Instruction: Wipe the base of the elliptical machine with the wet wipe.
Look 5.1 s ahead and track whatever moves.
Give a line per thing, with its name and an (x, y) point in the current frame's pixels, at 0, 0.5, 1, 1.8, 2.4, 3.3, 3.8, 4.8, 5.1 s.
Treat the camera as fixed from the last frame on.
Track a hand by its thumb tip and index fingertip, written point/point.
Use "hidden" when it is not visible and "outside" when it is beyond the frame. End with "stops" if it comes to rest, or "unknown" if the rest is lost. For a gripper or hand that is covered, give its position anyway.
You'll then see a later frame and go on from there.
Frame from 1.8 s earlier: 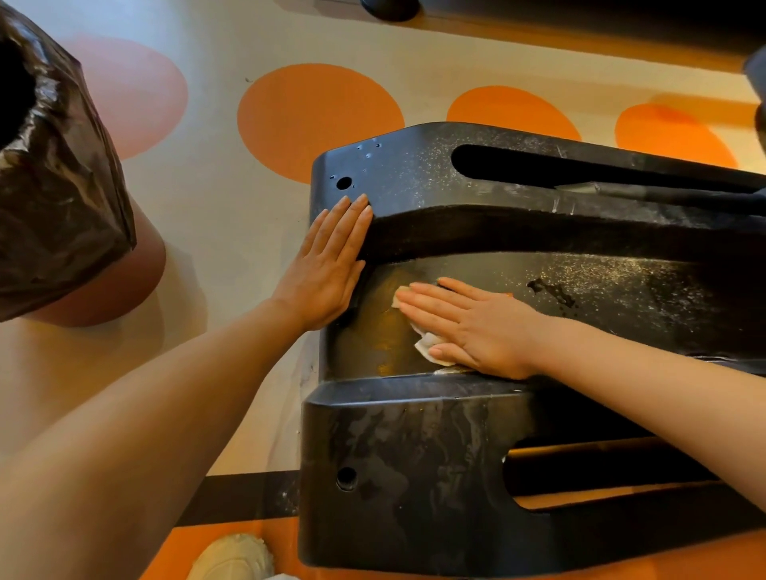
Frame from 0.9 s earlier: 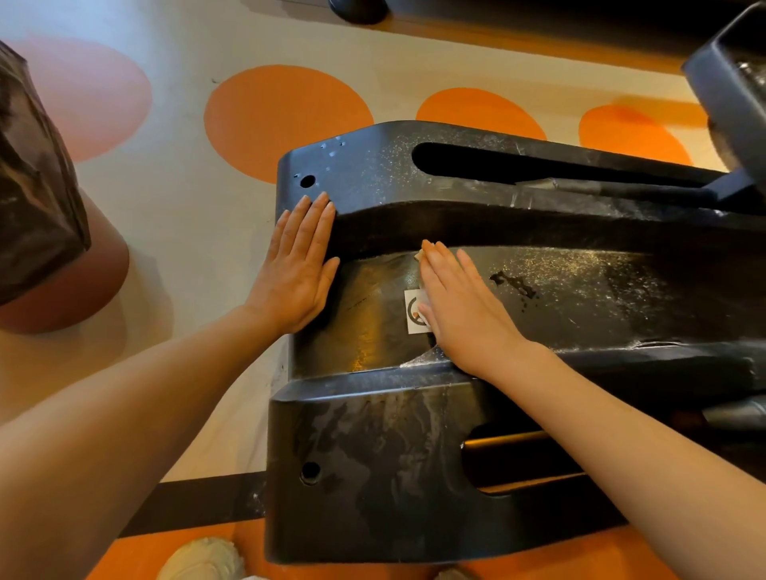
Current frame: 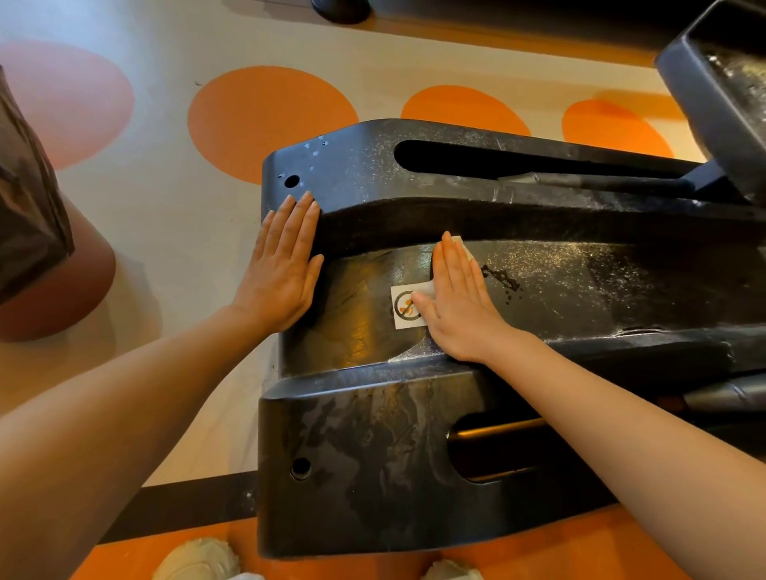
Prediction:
white wet wipe: (461, 251) (447, 252) (485, 264) (506, 262) (533, 257) (559, 251) (558, 256) (607, 254) (569, 255)
left hand: (320, 252)/(311, 203) (321, 253)/(311, 204) (321, 253)/(310, 203) (333, 250)/(310, 200) (330, 255)/(309, 202) (341, 248)/(308, 200) stops
right hand: (414, 291)/(439, 241) (419, 287)/(447, 240) (460, 270)/(497, 240) (496, 259)/(520, 236) (539, 251)/(566, 238) (563, 247)/(598, 241) (562, 253)/(592, 242) (605, 251)/(639, 246) (568, 251)/(602, 241)

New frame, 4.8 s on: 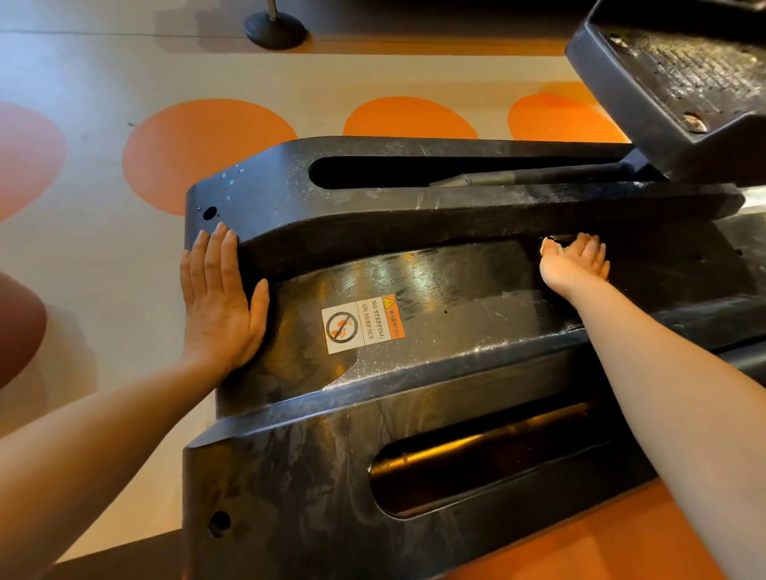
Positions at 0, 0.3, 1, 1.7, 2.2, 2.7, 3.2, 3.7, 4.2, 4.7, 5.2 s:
white wet wipe: (554, 246) (514, 253) (562, 261) (574, 268) (491, 267) (491, 273) (484, 280) (456, 286) (366, 328) (368, 344) (347, 351)
right hand: (550, 244)/(585, 235) (511, 249)/(547, 234) (558, 256)/(594, 248) (561, 257)/(612, 267) (480, 261)/(517, 241) (471, 275)/(503, 244) (462, 283)/(497, 249) (433, 293)/(461, 246) (347, 347)/(353, 274) (351, 362)/(334, 288) (335, 372)/(307, 304)

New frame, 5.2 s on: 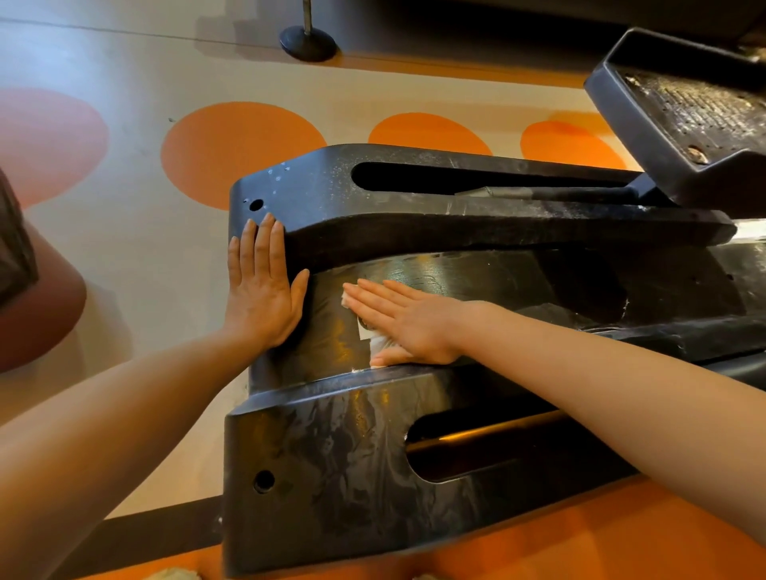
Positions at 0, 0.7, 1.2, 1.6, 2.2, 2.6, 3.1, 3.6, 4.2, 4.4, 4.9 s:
white wet wipe: (378, 337) (354, 335) (406, 327) (447, 323) (467, 313) (494, 311) (481, 308) (505, 293) (514, 290) (540, 290) (550, 290)
right hand: (368, 355)/(344, 292) (335, 365)/(337, 277) (392, 353)/(383, 275) (435, 345)/(423, 273) (452, 342)/(460, 263) (477, 341)/(491, 264) (445, 310)/(516, 283) (482, 272)/(550, 298) (499, 271)/(549, 306) (522, 270)/(570, 302) (525, 275)/(564, 298)

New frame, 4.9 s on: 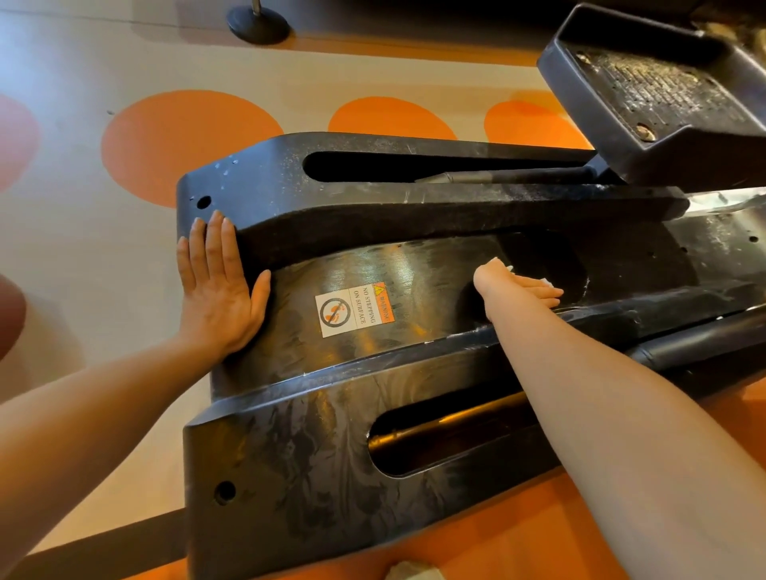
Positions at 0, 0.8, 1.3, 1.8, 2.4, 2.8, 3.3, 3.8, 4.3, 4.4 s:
white wet wipe: (515, 273) (534, 271) (549, 265) (548, 262) (544, 253) (518, 250) (469, 287) (484, 297) (460, 301) (449, 301)
right hand: (490, 260)/(529, 280) (516, 257)/(552, 276) (538, 251)/(580, 271) (533, 251)/(574, 258) (529, 246)/(561, 242) (500, 243)/(533, 230) (443, 302)/(473, 248) (473, 326)/(474, 253) (437, 330)/(462, 251) (426, 332)/(451, 250)

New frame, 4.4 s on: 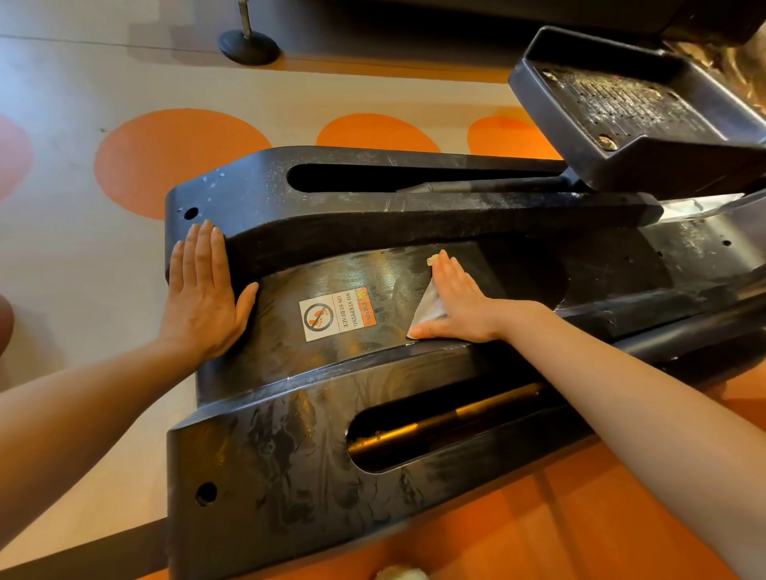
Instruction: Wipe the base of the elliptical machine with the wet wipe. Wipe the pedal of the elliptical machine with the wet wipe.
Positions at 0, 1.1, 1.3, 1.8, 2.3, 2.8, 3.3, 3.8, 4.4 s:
white wet wipe: (430, 305) (358, 281) (369, 301) (472, 258) outside hidden hidden hidden outside
left hand: (254, 278)/(213, 227) (282, 276)/(279, 231) (287, 280)/(276, 244) (346, 247)/(333, 192) unknown
right hand: (407, 334)/(432, 256) (375, 282)/(352, 271) (385, 298)/(361, 289) (509, 243)/(445, 231) unknown

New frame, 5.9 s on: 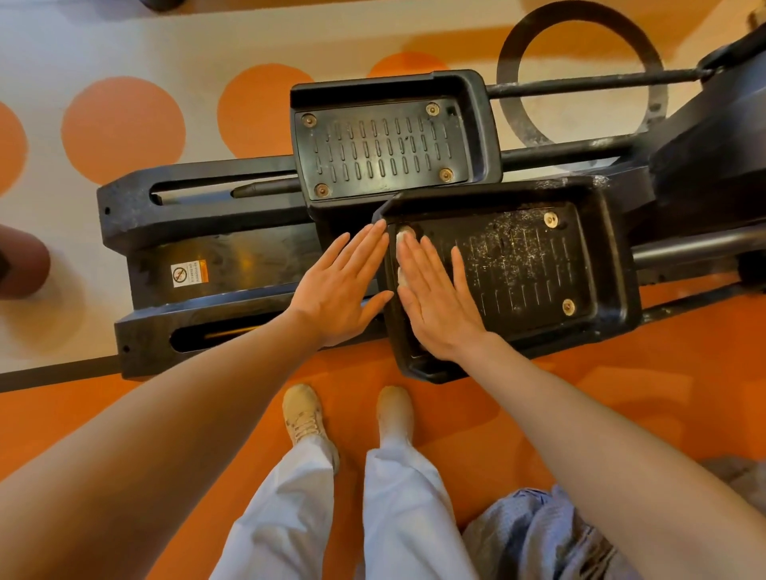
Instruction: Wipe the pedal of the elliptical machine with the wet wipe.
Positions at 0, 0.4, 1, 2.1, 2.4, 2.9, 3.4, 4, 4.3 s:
white wet wipe: (405, 254) (418, 255) (442, 238) (461, 231) (475, 243) (491, 230) (509, 226) (530, 223) (533, 222)
left hand: (394, 288)/(384, 232) (404, 275)/(395, 228) (416, 269)/(404, 226) (421, 264)/(407, 226) (418, 265)/(403, 227) (424, 272)/(419, 227) (441, 261)/(419, 224) stops
right hand: (406, 281)/(408, 236) (423, 281)/(424, 238) (442, 251)/(454, 214) (439, 268)/(444, 224) (463, 250)/(486, 215) (477, 247)/(497, 212) (499, 238)/(522, 208) (510, 229)/(540, 204) (513, 231)/(541, 204)

